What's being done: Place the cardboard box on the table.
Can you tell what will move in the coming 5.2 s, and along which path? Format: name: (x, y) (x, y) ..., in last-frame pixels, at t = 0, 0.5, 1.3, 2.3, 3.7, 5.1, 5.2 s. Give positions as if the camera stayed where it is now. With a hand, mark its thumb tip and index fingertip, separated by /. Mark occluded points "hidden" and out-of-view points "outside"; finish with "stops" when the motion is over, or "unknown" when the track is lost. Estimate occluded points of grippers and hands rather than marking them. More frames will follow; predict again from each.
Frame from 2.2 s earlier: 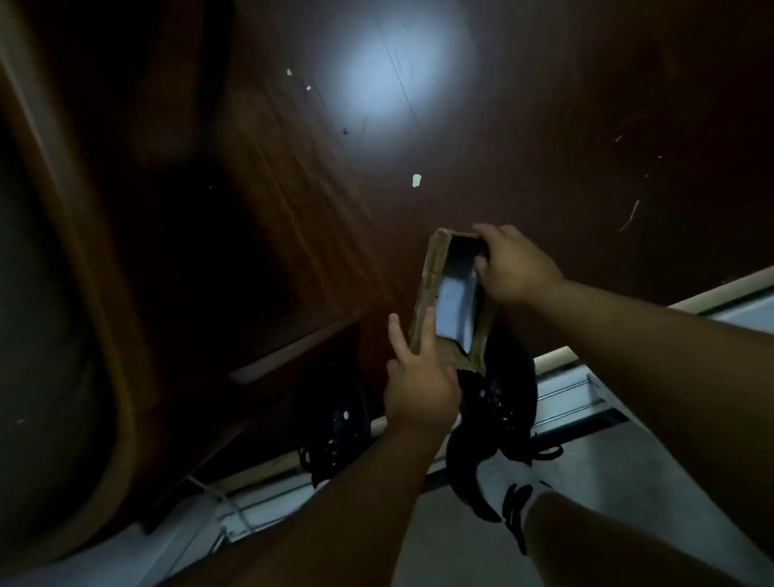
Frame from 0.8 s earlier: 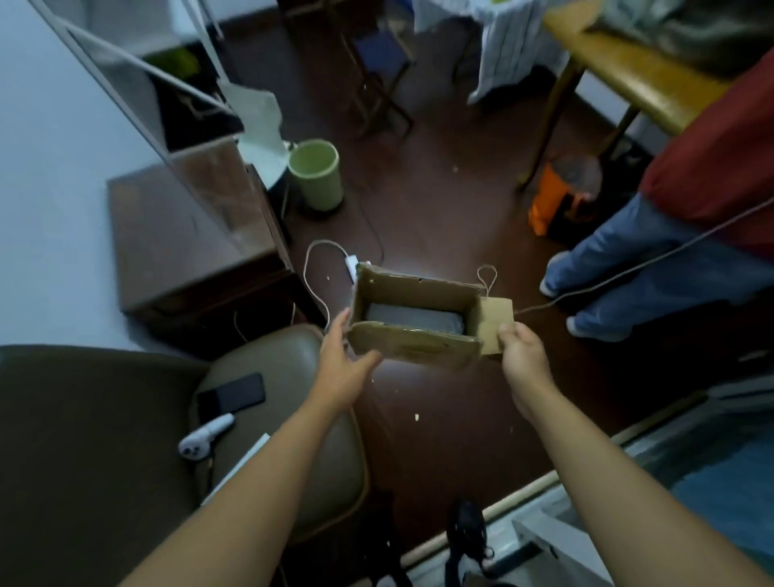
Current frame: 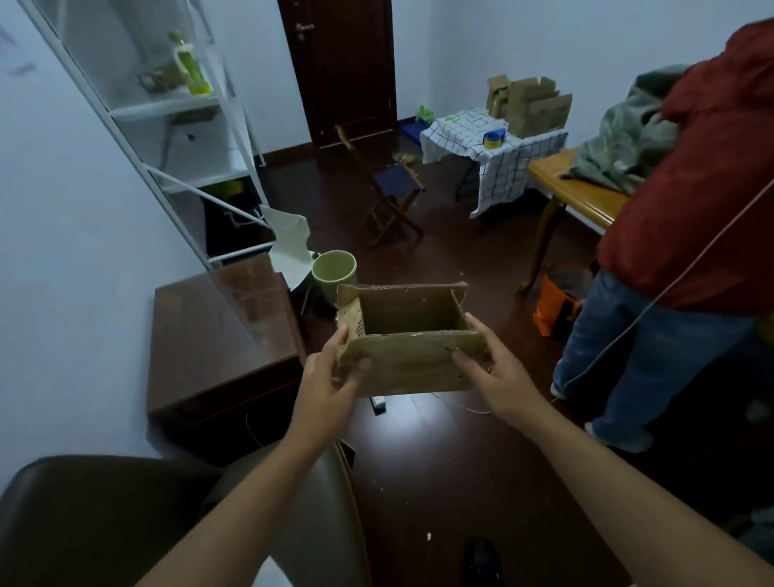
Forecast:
small brown cardboard box: (409, 340) (443, 234) (402, 131) (430, 73) (479, 34) (483, 103) (484, 107)
left hand: (369, 361)/(347, 322) (415, 249)/(394, 222) (379, 136)/(375, 125) (413, 73)/(410, 69) (466, 37)/(465, 34) (471, 100)/(476, 98) (470, 106)/(476, 104)
right hand: (454, 354)/(462, 314) (478, 236)/(481, 219) (427, 133)/(431, 125) (444, 70)/(448, 70) (490, 37)/(493, 33) (483, 110)/(491, 108) (483, 114)/(490, 111)

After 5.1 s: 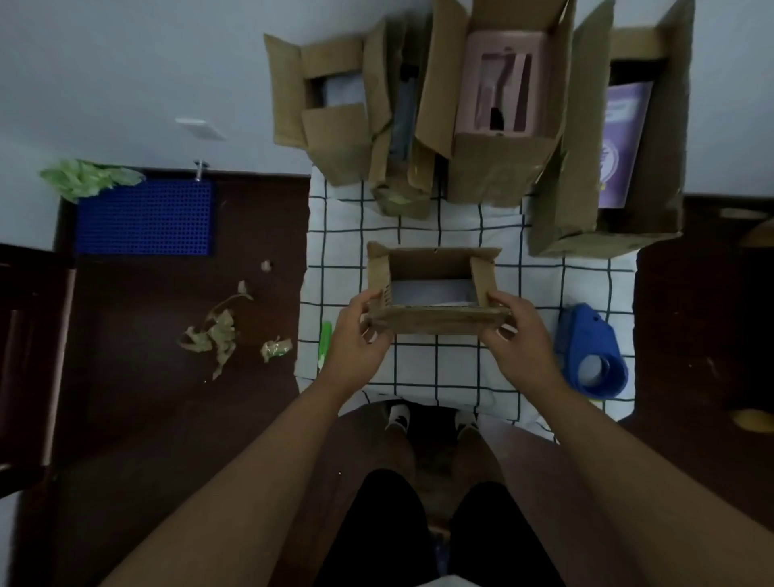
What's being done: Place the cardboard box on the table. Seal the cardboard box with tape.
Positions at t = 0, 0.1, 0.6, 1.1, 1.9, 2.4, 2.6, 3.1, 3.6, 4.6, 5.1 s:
small brown cardboard box: (433, 292) (436, 288) (429, 295) (429, 297) (438, 295) (453, 303) (454, 303) (456, 304) (439, 296) (421, 284) (423, 287)
blue tape dispenser: (590, 352) (590, 352) (590, 352) (590, 352) (590, 352) (593, 351) (594, 350) (577, 307) (484, 283) (463, 291) (473, 297)
left hand: (392, 331)/(385, 293) (393, 332)/(391, 296) (393, 307)/(369, 286) (397, 303)/(393, 276) (441, 322)/(424, 294) (453, 332)/(446, 297) (454, 333)/(448, 298) (457, 332)/(447, 303) (449, 316)/(449, 300) (457, 309)/(453, 303) (463, 306)/(456, 313)
right hand: (479, 329)/(486, 295) (475, 329)/(484, 296) (473, 312)/(481, 299) (475, 311)/(478, 275) (508, 325)/(522, 302) (557, 364)/(578, 370) (567, 362)/(578, 371) (558, 339)/(572, 353) (468, 317)/(483, 314) (475, 304)/(473, 313) (484, 310)/(475, 315)

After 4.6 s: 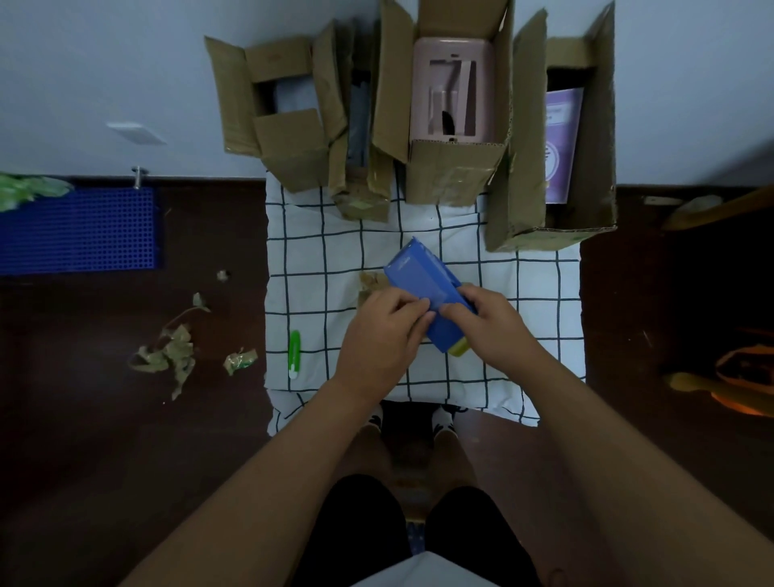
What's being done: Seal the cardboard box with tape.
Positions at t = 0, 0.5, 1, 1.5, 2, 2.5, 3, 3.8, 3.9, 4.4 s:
small brown cardboard box: (389, 288) (392, 292) (408, 299) stops
blue tape dispenser: (429, 292) (439, 297) (446, 306) (436, 308) (465, 312) (461, 314) stops
left hand: (426, 310)/(421, 304) (432, 307)/(425, 315) (427, 303)/(423, 305) (425, 310)/(421, 324) (351, 262)/(353, 295) (345, 297)/(349, 315) (349, 295)/(352, 310) (345, 294)/(352, 303) (345, 297)/(352, 303) (349, 308)/(347, 300)
right hand: (442, 304)/(441, 312) (451, 309)/(442, 314) (458, 310)/(447, 312) (444, 315)/(442, 324) (466, 312)/(484, 325) (458, 309)/(477, 315) (453, 303)/(476, 308) stops

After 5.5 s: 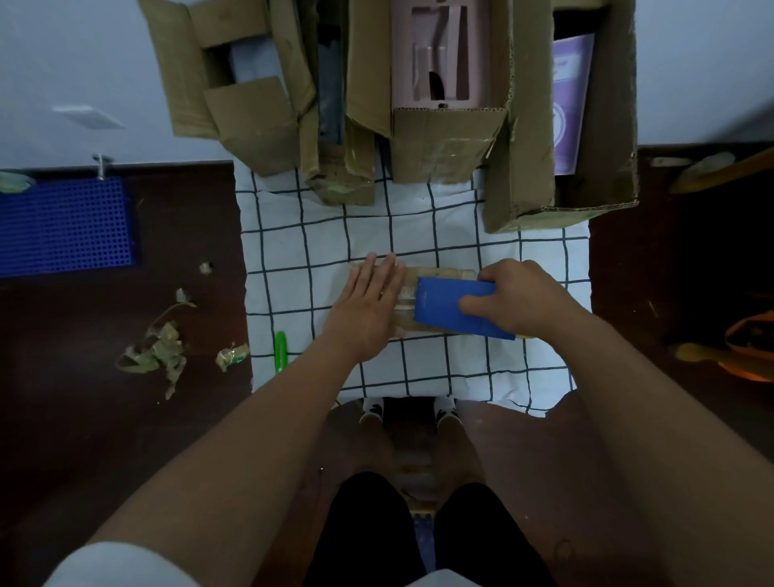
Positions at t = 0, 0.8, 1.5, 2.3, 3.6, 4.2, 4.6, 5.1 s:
small brown cardboard box: (409, 299) (417, 298) (427, 296) (446, 293) (433, 296) (422, 294) (397, 298) (379, 299)
blue tape dispenser: (464, 306) (491, 309) (509, 306) (542, 308) (539, 310) (500, 287) (444, 275) (445, 272)
left hand: (402, 327)/(397, 262) (422, 331)/(398, 272) (472, 333)/(443, 265) (474, 332)/(443, 268) (476, 294)/(450, 267) (422, 298)/(360, 262) (383, 290)/(363, 263) (349, 298)/(328, 286)
right hand: (460, 299)/(480, 305) (491, 301)/(509, 305) (504, 297)/(526, 304) (541, 301)/(560, 306) (531, 307)/(545, 311) (487, 308)/(501, 321) (425, 306)/(445, 306) (424, 305)/(446, 305)

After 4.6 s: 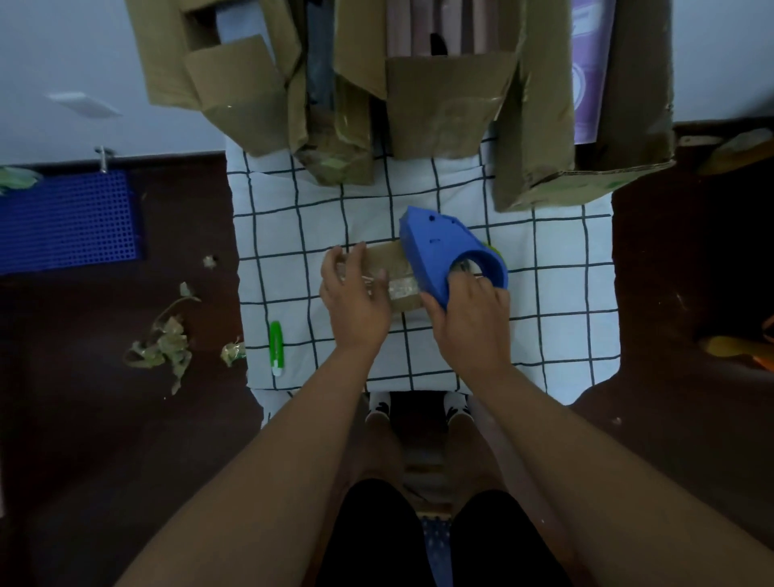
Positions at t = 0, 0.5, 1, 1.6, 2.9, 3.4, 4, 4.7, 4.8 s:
small brown cardboard box: (393, 277) (378, 278) (370, 280) (372, 280) (441, 277) (459, 239) stops
blue tape dispenser: (449, 255) (450, 253) (450, 253) (451, 256) (537, 278) (516, 316) (514, 365) (527, 374) (530, 377)
left hand: (382, 274)/(360, 245) (345, 282)/(323, 270) (339, 282)/(340, 297) (340, 289)/(347, 297) (430, 315)/(398, 295) (423, 270)/(416, 260) (425, 287)/(445, 294) (429, 316)/(432, 314) (431, 319)/(430, 317)
right hand: (428, 290)/(450, 289) (428, 290)/(452, 290) (426, 288)/(452, 288) (430, 288)/(453, 290) (519, 308)/(538, 320) (512, 347)/(532, 354) (546, 403)/(539, 396) (539, 382)/(545, 392) (541, 381)/(546, 394)

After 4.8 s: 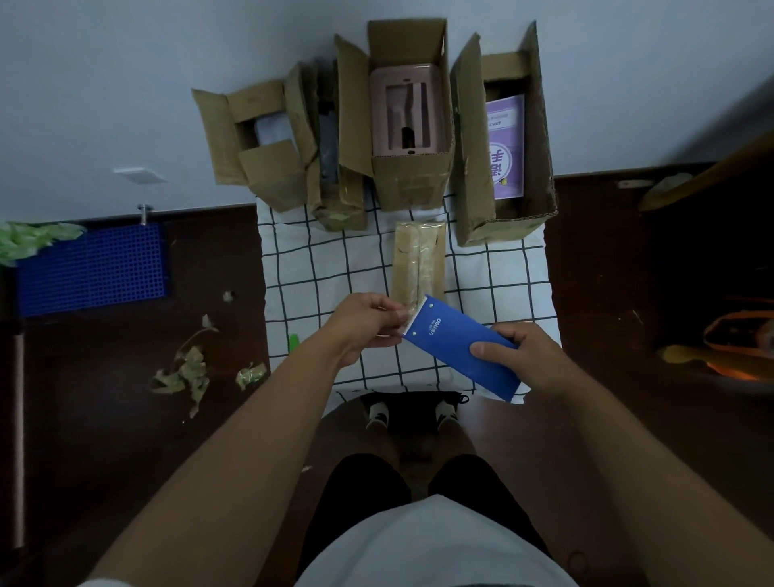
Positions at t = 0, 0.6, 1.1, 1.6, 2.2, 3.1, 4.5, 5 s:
blue tape dispenser: (463, 346) (494, 336) (487, 322) (485, 323) (484, 323) (482, 322) (480, 320) (488, 310)
left hand: (404, 317)/(403, 315) (386, 313)/(387, 313) (389, 308)/(390, 315) (391, 309)/(389, 319) (393, 310)/(389, 318) (422, 331)/(421, 300) (419, 353)/(422, 301) (427, 333)/(424, 302)
right hand: (469, 348)/(473, 356) (483, 329)/(511, 339) (469, 315)/(497, 320) (468, 316)/(497, 321) (467, 315)/(496, 318) (465, 314)/(493, 314) (464, 312)/(492, 311) (484, 304)/(505, 321)

